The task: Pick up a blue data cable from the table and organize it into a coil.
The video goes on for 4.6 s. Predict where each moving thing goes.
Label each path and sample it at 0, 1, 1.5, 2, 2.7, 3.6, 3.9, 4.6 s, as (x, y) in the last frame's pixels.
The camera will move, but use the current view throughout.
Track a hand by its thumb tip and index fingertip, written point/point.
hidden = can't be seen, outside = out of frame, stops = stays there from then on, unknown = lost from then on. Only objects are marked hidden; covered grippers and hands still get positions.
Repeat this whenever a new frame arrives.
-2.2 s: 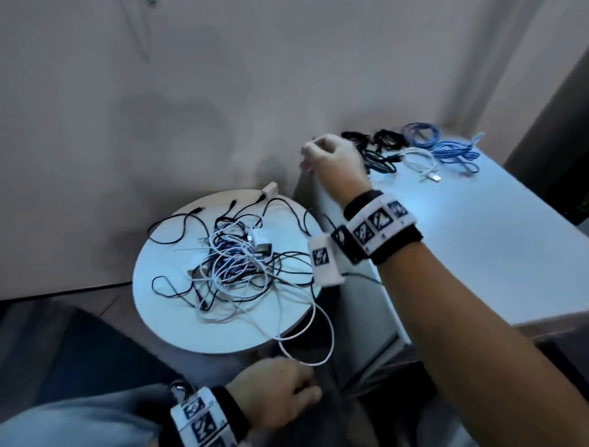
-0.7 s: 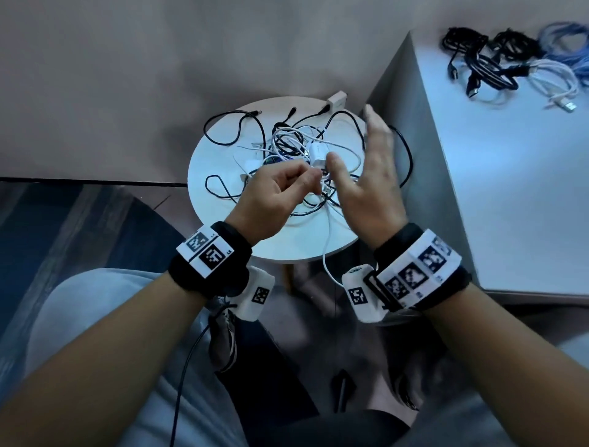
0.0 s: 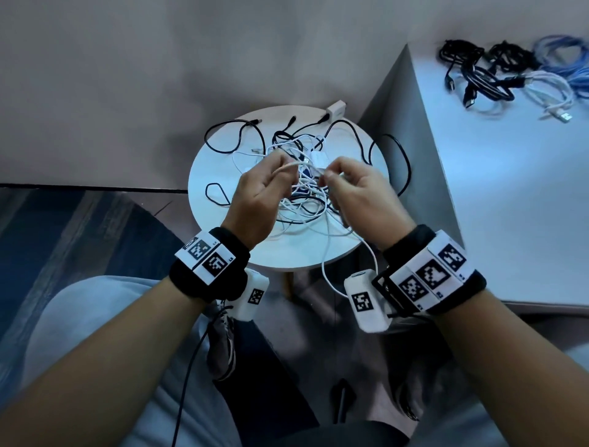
off-white USB cable: (306, 168) (306, 168) (319, 163) (323, 154) (331, 125) (300, 149) (311, 176) (303, 194)
left hand: (292, 161)/(292, 183) (302, 168)/(293, 181) (295, 157)/(294, 196) (287, 177)/(287, 141) (288, 138)/(292, 140) (260, 129)/(283, 153) (298, 152)/(308, 187) (309, 174)/(322, 186)
right hand: (326, 170)/(322, 187) (311, 167)/(311, 175) (344, 183)/(337, 168) (355, 153)/(330, 123) (290, 207)/(293, 183) (310, 190)/(334, 219) (329, 167)/(322, 147) (319, 184)/(319, 178)

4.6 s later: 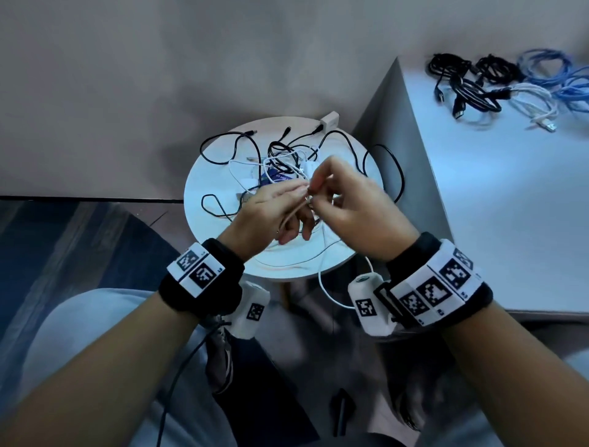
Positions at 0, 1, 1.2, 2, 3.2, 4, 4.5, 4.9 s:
off-white USB cable: (299, 205) (305, 200) (304, 201) (296, 207) (301, 191) (288, 186) (289, 219) (286, 233)
left hand: (305, 187)/(317, 198) (298, 183)/(301, 203) (298, 179)/(305, 201) (301, 181)/(306, 204) (297, 188)/(314, 208) (306, 191)/(292, 212) (305, 192)/(270, 228) (307, 186)/(284, 230)
right hand: (314, 197)/(314, 191) (330, 156)/(336, 192) (328, 160)/(333, 195) (308, 202)/(301, 209) (323, 170)/(320, 168) (289, 230)/(292, 242) (266, 225)/(296, 209) (280, 203)/(303, 208)

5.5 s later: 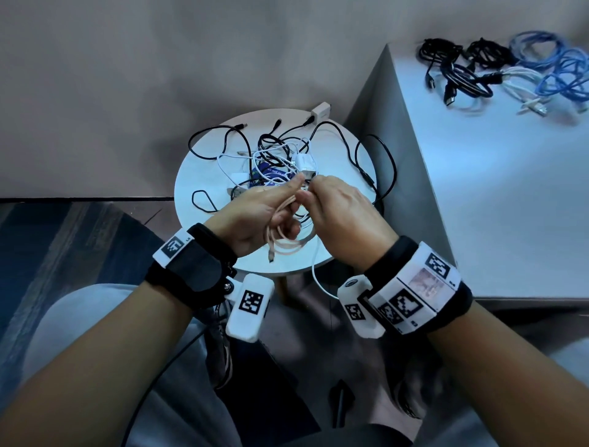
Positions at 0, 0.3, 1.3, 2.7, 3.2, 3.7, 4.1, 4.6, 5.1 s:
off-white USB cable: (290, 226) (290, 225) (304, 208) (298, 211) (311, 204) (300, 211) (303, 202) (317, 179) (315, 184)
left hand: (304, 172)/(296, 209) (303, 174)/(294, 207) (302, 195)/(304, 194) (295, 166)/(293, 193) (300, 167)/(298, 180) (298, 163)/(284, 194) (303, 167)/(296, 182) (297, 175)/(303, 168) (299, 177)/(299, 171)
right hand: (299, 190)/(312, 205) (302, 197)/(302, 218) (315, 185)/(318, 205) (319, 186)/(314, 184) (317, 177)/(306, 185) (307, 185)/(305, 188) (327, 174)/(335, 179) (338, 155)/(340, 161) (332, 167)/(313, 180)

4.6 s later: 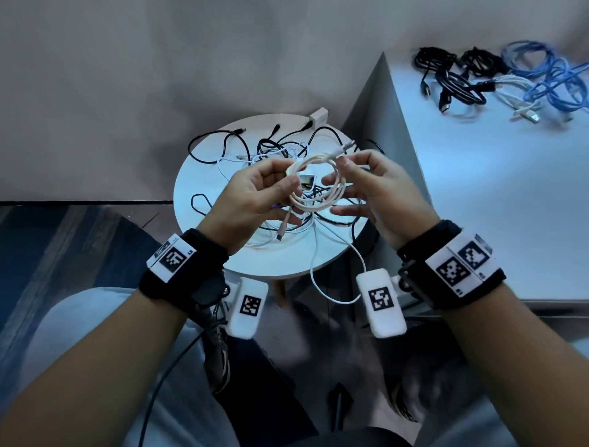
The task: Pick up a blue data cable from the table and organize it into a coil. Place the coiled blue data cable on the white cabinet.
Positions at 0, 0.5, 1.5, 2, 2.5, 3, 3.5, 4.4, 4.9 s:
off-white USB cable: (316, 183) (314, 188) hidden hidden (500, 121) stops
long white cable: (322, 286) (322, 286) (322, 286) (322, 286) (322, 286) (315, 234) (289, 197) (276, 192) (306, 148)
tangled pile of cables: (271, 157) (271, 157) (271, 157) (271, 157) (271, 157) (271, 157) (271, 157) (271, 157) (274, 176)
right hand: (337, 160)/(338, 166) (330, 172)/(312, 184) unknown

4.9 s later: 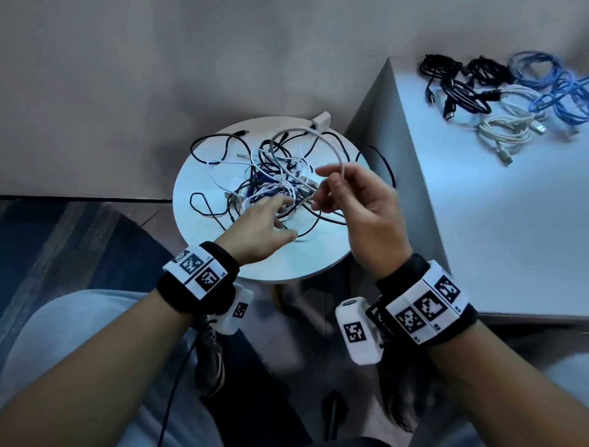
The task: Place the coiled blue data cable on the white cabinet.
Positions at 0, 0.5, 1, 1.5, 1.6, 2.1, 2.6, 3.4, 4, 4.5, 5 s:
long white cable: (308, 152) (335, 129) (321, 149) (267, 165) (266, 164) (325, 165) (364, 150) (314, 167) (274, 162) (270, 164) (251, 164)
white charger block: (311, 178) (311, 178) (311, 178) (311, 178) (311, 178) (311, 178) (311, 178) (322, 200) (329, 214) (326, 217) (318, 218)
tangled pile of cables: (274, 180) (271, 178) (269, 179) (281, 199) (281, 198) (275, 183) (280, 181) (278, 183) (291, 185) (294, 189) (285, 190)
left hand: (297, 231)/(295, 201) (290, 210)/(282, 189) (298, 213)/(300, 215) (303, 175)/(310, 185) (300, 192)/(309, 185) (305, 232)/(300, 200) (294, 206)/(274, 166) (305, 224)/(304, 210) (282, 179)/(284, 182) (261, 150)/(267, 151) (247, 152)/(257, 162)
right hand: (334, 179)/(321, 176) (355, 162)/(335, 161) (331, 185)/(308, 174) (303, 228)/(296, 217) (310, 217)/(306, 227) (329, 186)/(317, 201) (343, 164)/(326, 178) (302, 210)/(285, 201) (321, 241)/(320, 237) (295, 232)/(303, 228) (316, 213)/(313, 220)

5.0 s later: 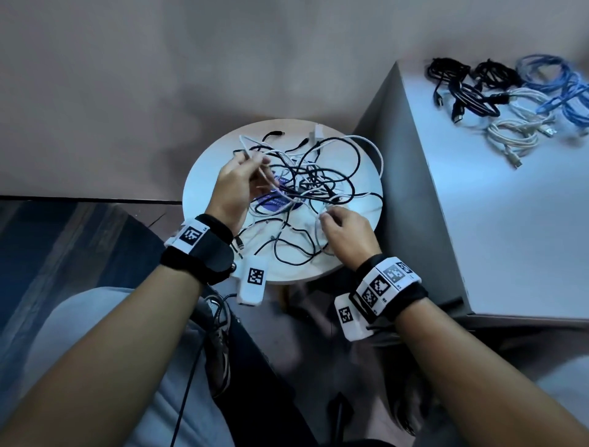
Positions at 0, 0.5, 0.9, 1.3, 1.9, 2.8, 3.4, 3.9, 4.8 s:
long white cable: (262, 166) (263, 169) (278, 166) (278, 166) (303, 153) (294, 209) stops
white charger block: (326, 219) (345, 220) (328, 210) (341, 190) (333, 178) (279, 203) (327, 194) (332, 220) (303, 195)
black charging cable: hidden hidden hidden (317, 174) (299, 126) (277, 147) (308, 86) (274, 27) (290, 28)
tangled pile of cables: (294, 192) (296, 192) (285, 188) (289, 188) (295, 188) (289, 202) stops
left hand: (257, 155)/(267, 164) (275, 179)/(267, 190) (330, 213)/(335, 168) (314, 206)/(299, 207) (280, 166)/(269, 138) (282, 120)/(285, 104) (279, 167)/(277, 147) (269, 138)/(272, 153) (298, 160)/(289, 146)
right hand: (324, 214)/(321, 222) (352, 215)/(360, 220) (325, 213)/(330, 202) (353, 175)/(341, 178) (353, 167)/(340, 149) (286, 173)/(295, 136) (301, 71)/(286, 86) (331, 49)/(314, 44) (287, 33)/(281, 50)

